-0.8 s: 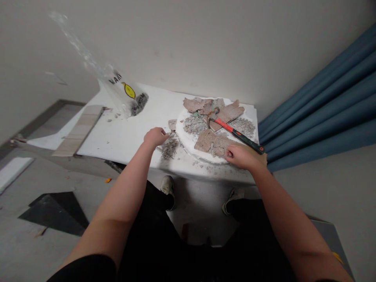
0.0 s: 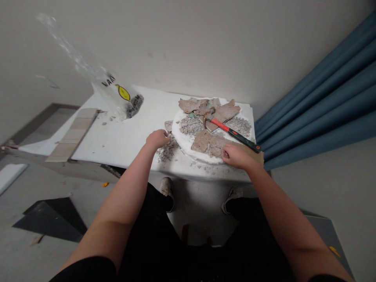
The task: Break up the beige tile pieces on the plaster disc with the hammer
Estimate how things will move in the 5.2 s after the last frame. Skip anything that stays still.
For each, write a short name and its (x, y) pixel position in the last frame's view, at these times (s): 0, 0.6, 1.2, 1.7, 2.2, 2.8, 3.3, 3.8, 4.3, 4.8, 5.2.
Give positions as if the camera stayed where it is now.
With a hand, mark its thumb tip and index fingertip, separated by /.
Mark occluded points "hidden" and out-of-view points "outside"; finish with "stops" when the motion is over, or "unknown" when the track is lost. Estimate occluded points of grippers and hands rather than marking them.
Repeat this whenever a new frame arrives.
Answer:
left hand: (170, 140)/(168, 138) (170, 141)/(169, 139) (217, 161)/(219, 151) (220, 166)/(221, 155) stops

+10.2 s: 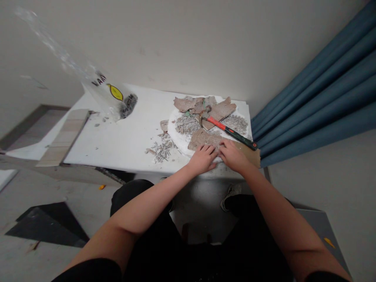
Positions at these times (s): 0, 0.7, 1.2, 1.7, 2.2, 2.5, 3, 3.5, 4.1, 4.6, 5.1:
right hand: (220, 153)/(219, 155) (222, 154)/(220, 155) (221, 154)/(220, 154) (222, 154)/(220, 155) (222, 153)/(220, 153) (220, 153)/(220, 153) (220, 153)/(219, 151) (219, 153)/(219, 151) (220, 153)/(219, 152) (221, 152)/(218, 153) (229, 148)/(226, 148)

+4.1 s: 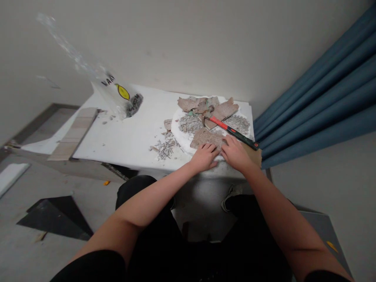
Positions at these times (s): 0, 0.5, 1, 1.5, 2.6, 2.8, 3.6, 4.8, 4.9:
long cracked beige tile strip: (223, 143) (224, 145) (224, 146) (231, 153) (217, 144) (215, 143) (220, 145) (223, 147) (223, 147)
left hand: (218, 163)/(220, 152) (217, 162)/(220, 151) (215, 163)/(221, 150) (226, 162)/(223, 160) (188, 147)/(184, 151) (187, 147)/(183, 152) (195, 136)/(190, 144) (215, 153)/(216, 146) (216, 153)/(215, 147)
right hand: (222, 151)/(221, 151) (223, 151)/(220, 151) (230, 147)/(228, 146) (224, 155)/(225, 156) (214, 155)/(213, 134) (207, 155)/(205, 133) (219, 157)/(217, 137) stops

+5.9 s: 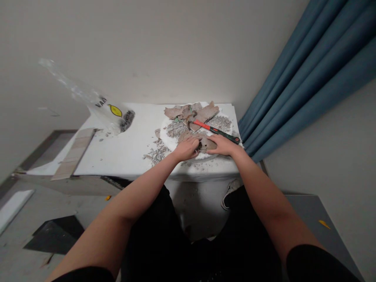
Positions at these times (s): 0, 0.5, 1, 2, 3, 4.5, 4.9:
long cracked beige tile strip: (207, 144) (207, 144) (208, 142) (193, 146) stops
left hand: (196, 151)/(200, 146) (203, 154)/(201, 145) (203, 148)/(205, 143) (180, 146)/(183, 146) (181, 147)/(183, 148) (160, 131)/(161, 142) (187, 139)/(185, 134)
right hand: (206, 153)/(203, 139) (207, 148)/(203, 136) (206, 150)/(206, 138) (189, 156)/(186, 142) (188, 155)/(186, 141) (186, 156)/(185, 142) (181, 139)/(182, 140)

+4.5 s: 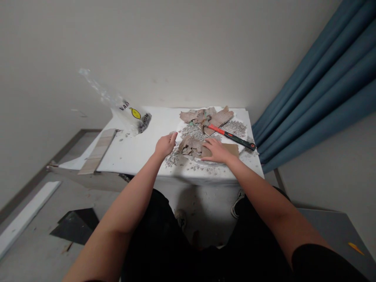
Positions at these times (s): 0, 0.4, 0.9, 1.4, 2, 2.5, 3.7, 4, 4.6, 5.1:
left hand: (178, 134)/(177, 144) (203, 143)/(200, 138) (198, 154)/(191, 135) (186, 154)/(183, 148) (183, 148)/(179, 148) (174, 143)/(173, 142) (198, 137)/(196, 141) (198, 137)/(196, 140) (202, 141)/(199, 144) (201, 138)/(198, 142)
right hand: (201, 159)/(200, 145) (198, 143)/(199, 143) (214, 138)/(213, 141) (222, 140)/(220, 141) (233, 145)/(233, 148) (226, 141)/(227, 145) (210, 162)/(210, 147) stops

